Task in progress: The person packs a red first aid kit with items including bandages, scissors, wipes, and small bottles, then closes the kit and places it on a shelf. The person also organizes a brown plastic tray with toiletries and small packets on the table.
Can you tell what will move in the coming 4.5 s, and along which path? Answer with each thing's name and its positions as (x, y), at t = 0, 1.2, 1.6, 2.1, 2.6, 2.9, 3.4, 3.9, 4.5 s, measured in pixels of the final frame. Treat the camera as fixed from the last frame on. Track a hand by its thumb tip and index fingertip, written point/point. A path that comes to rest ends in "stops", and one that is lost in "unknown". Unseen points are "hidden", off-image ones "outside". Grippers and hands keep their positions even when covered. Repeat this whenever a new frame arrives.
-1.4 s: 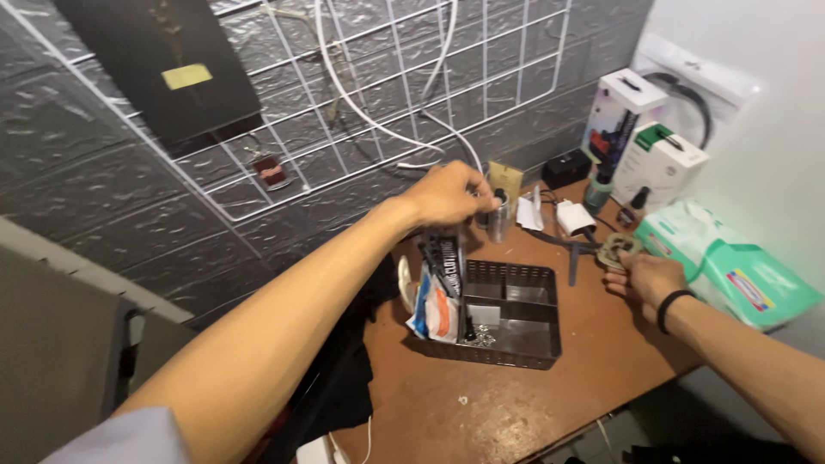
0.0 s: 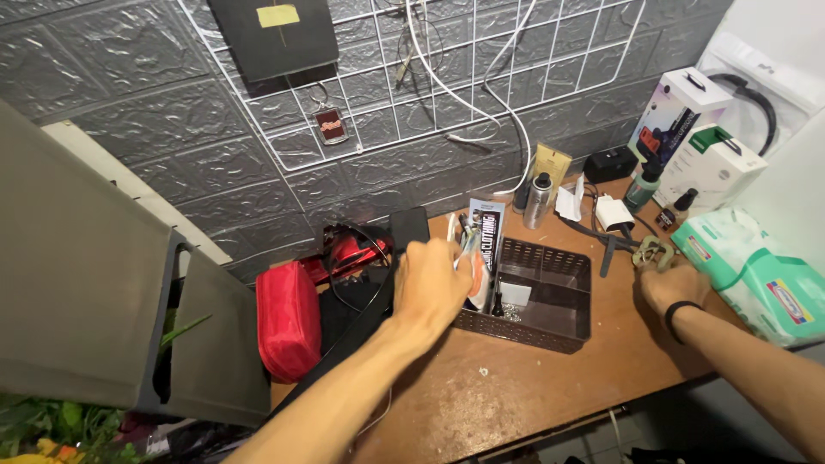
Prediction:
metal buckle: (652, 254) (671, 238) stops
bunch of orange, white and blue packets: (473, 275) (622, 167) (655, 102) (578, 138) (586, 128) stops
green packet with white papers: hidden (506, 217) (506, 217) (506, 217) (506, 217) (506, 217) (484, 251) (479, 269) (530, 198)
black and pale blue lettered packet: (486, 241) hidden (550, 140) (501, 207) stops
flat cream oblong piece: (452, 232) hidden hidden hidden (465, 233) (462, 232) (458, 251) (465, 253) (465, 253)
left hand: (469, 254)/(460, 261) (628, 117)/(613, 125) (557, 104)/(547, 89) (480, 194)/(457, 193) (481, 255)/(462, 245) (476, 237)/(466, 244) (469, 281)/(454, 264) (450, 301)/(437, 285) (436, 268)/(432, 258)
right hand: (640, 262)/(666, 270) (639, 150)/(646, 157) (661, 88)/(679, 86) (589, 128)/(591, 127) (629, 120)/(665, 93) (509, 261)/(497, 215) (500, 263)/(480, 233) (490, 255)/(488, 248) (547, 179)/(534, 170)

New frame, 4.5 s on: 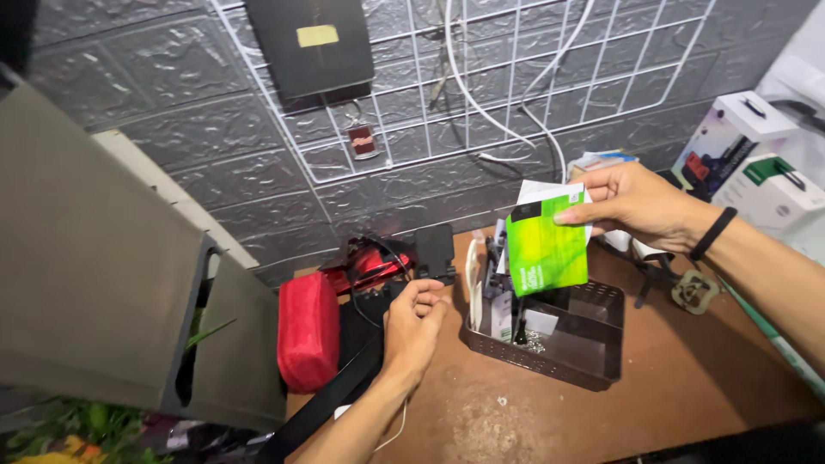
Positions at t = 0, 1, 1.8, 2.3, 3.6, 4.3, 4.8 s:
green packet with white papers: (548, 241) (629, 179) (616, 193) stops
black and pale blue lettered packet: (500, 251) (500, 251) (500, 251) (500, 251) (500, 251) (509, 233) (512, 255)
small white card: (501, 313) (501, 313) (501, 313) (501, 313) (508, 263) (504, 252) (524, 245)
left hand: (446, 300)/(442, 289) (450, 308)/(443, 298) (481, 317)/(481, 324) (482, 283)/(462, 274) (494, 274)/(483, 287) (486, 268)/(500, 263) (473, 262)/(490, 261)
right hand: (565, 218)/(552, 207) (646, 168)/(643, 156) (559, 258)/(562, 253) (508, 305)/(500, 298) (498, 261)/(509, 244) (489, 258)/(501, 236) (509, 246)/(514, 234)

